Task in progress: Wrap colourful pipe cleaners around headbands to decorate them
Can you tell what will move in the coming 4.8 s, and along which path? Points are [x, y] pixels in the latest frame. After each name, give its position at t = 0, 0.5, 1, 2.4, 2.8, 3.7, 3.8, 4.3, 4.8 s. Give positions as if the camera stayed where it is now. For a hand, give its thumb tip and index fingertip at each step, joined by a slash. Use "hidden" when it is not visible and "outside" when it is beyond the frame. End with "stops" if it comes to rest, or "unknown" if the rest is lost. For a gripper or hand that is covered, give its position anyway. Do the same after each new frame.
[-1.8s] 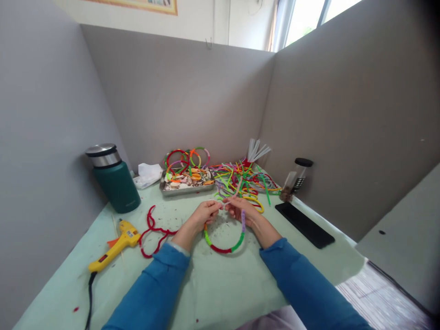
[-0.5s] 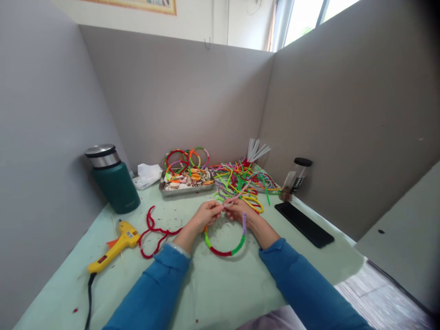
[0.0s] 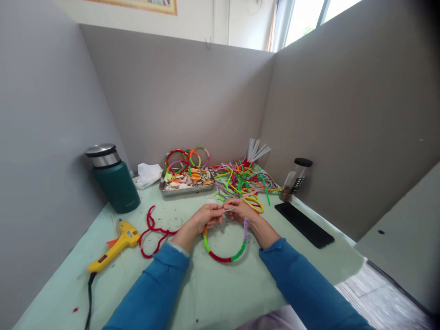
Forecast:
multicoloured wrapped headband: [223, 260] [222, 259] [222, 253] [222, 244] [221, 247] [224, 262] [223, 262] [222, 255] [224, 248]
pale pink pipe cleaner: [230, 208] [234, 194] [229, 199] [231, 201] [230, 198] [231, 199] [232, 198] [229, 199] [227, 199]
left hand: [226, 212]/[223, 214] [226, 211]/[222, 212] [223, 206]/[218, 208] [221, 202]/[218, 205] [223, 203]/[219, 206] [228, 213]/[224, 217] [227, 213]/[224, 215] [224, 206]/[218, 211] [221, 204]/[217, 208]
right hand: [225, 208]/[224, 208] [228, 199]/[225, 205] [228, 202]/[225, 202] [225, 207]/[222, 208] [225, 203]/[226, 204] [225, 206]/[224, 206] [225, 206]/[224, 206] [228, 202]/[225, 202] [228, 201]/[228, 205]

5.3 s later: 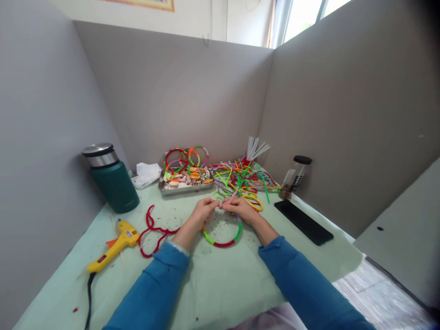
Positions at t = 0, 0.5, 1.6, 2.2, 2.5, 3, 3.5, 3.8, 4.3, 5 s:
multicoloured wrapped headband: [223, 245] [223, 244] [221, 247] [223, 249] [219, 257] [220, 260] [222, 256] [222, 254] [222, 253] [222, 248]
pale pink pipe cleaner: [228, 200] [227, 199] [228, 198] [229, 200] [227, 205] [227, 209] [227, 200] stops
left hand: [221, 201]/[217, 207] [221, 200]/[217, 205] [221, 202]/[219, 206] [222, 203]/[219, 208] [224, 209]/[219, 213] [225, 210]/[223, 213] [226, 209]/[222, 212] [223, 205]/[217, 210] [223, 204]/[218, 208] [221, 202]/[218, 207]
right hand: [224, 207]/[222, 210] [226, 201]/[222, 204] [226, 201]/[225, 203] [223, 206]/[224, 207] [223, 208]/[223, 206] [224, 206]/[224, 207] [226, 200]/[223, 204] [227, 198]/[224, 200] [227, 197]/[226, 201] [229, 198]/[223, 204]

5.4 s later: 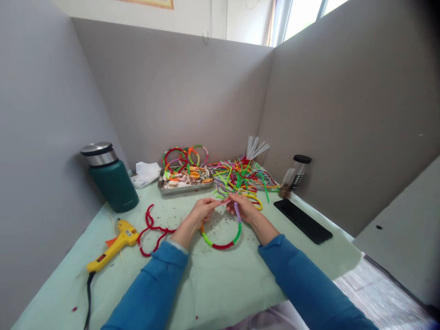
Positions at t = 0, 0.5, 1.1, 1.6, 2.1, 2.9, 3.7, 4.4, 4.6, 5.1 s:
multicoloured wrapped headband: [222, 247] [221, 246] [220, 247] [214, 261] [224, 259] [227, 246] [225, 246] [222, 249] [219, 255] [225, 262]
left hand: [222, 201]/[218, 205] [222, 201]/[218, 204] [221, 202]/[219, 206] [227, 212]/[224, 216] [226, 211]/[224, 214] [221, 202]/[218, 206] [222, 200]/[218, 206] [222, 202]/[219, 207] [224, 205]/[221, 210] [228, 211]/[225, 215]
right hand: [229, 194]/[224, 202] [229, 196]/[224, 200] [227, 199]/[225, 200] [224, 203]/[224, 205] [225, 203]/[223, 204] [225, 202]/[223, 206] [229, 195]/[224, 200] [227, 199]/[226, 200] [226, 200]/[226, 202] [225, 202]/[226, 204]

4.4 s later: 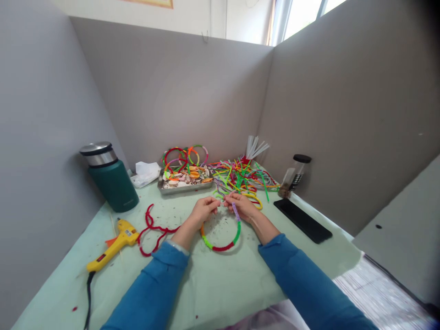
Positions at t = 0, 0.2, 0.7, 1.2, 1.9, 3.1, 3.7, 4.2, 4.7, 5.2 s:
multicoloured wrapped headband: [222, 248] [219, 255] [225, 261] [225, 254] [224, 249] [220, 261] [223, 254] [224, 251] stops
left hand: [222, 201]/[219, 207] [224, 205]/[221, 210] [227, 210]/[225, 215] [225, 205]/[221, 209] [223, 200]/[220, 206] [228, 210]/[224, 215] [224, 205]/[221, 209] [222, 201]/[220, 206] [221, 200]/[220, 206] [220, 200]/[219, 203]

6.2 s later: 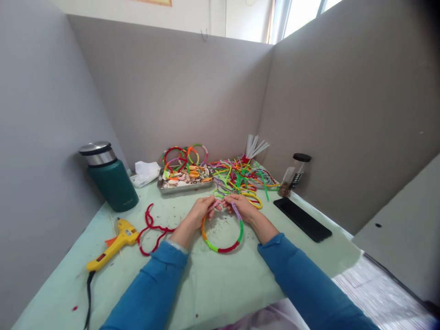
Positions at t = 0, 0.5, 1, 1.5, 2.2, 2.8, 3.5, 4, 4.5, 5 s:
multicoloured wrapped headband: [226, 250] [224, 250] [224, 252] [224, 254] [223, 252] [225, 251] [225, 251] [226, 247] [222, 260] [223, 260]
left hand: [217, 195]/[221, 206] [221, 201]/[219, 205] [221, 203]/[220, 208] [222, 207]/[220, 209] [224, 202]/[220, 208] [223, 204]/[218, 208] [222, 200]/[219, 207] [221, 199]/[219, 204] [225, 208]/[222, 213] [226, 208]/[223, 210]

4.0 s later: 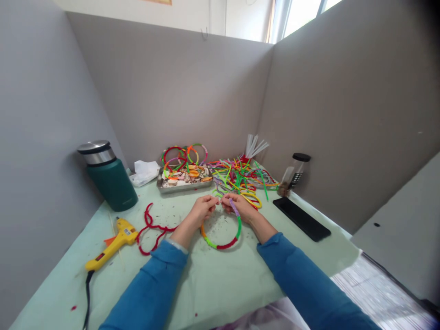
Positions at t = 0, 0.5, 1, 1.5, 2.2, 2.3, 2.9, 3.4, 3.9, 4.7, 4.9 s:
multicoloured wrapped headband: [225, 247] [221, 259] [223, 259] [225, 253] [225, 250] [224, 250] [224, 249] [223, 252] [221, 260] [224, 253] [223, 253]
left hand: [220, 199]/[218, 204] [225, 207]/[221, 213] [225, 208]/[222, 210] [222, 205]/[218, 208] [220, 201]/[217, 205] [221, 200]/[217, 205] [219, 200]/[214, 205] [222, 204]/[219, 209] [225, 208]/[221, 212] [222, 202]/[217, 208] [222, 201]/[218, 207]

